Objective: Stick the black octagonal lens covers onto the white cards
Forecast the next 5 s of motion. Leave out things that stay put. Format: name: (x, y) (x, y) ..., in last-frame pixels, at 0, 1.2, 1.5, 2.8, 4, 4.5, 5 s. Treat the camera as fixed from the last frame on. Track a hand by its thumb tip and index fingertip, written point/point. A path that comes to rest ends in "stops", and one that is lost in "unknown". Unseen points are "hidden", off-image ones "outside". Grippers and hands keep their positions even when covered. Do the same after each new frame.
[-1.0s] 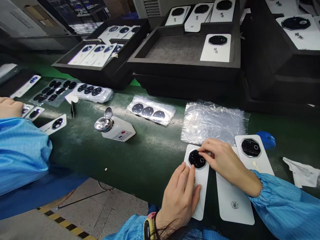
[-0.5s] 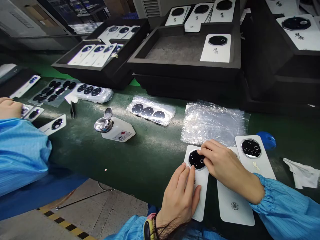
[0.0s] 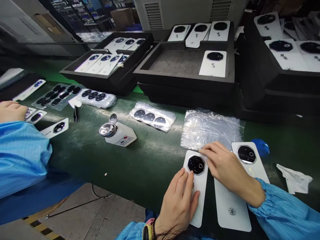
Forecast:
white card with black octagonal lens cover: (195, 187) (218, 194) (219, 191) (221, 189) (228, 196) (223, 200) (222, 200)
left hand: (196, 188)/(194, 173) (227, 180)/(230, 161) (220, 184)/(230, 167) (222, 169)/(227, 171) (222, 198)/(238, 181) (218, 199)/(234, 200) (217, 201)/(232, 203)
right hand: (209, 155)/(198, 159) (233, 172)/(227, 175) (230, 175)/(227, 178) (233, 176)/(225, 177) (242, 181)/(237, 179) (239, 188)/(240, 193) (239, 188)/(243, 195)

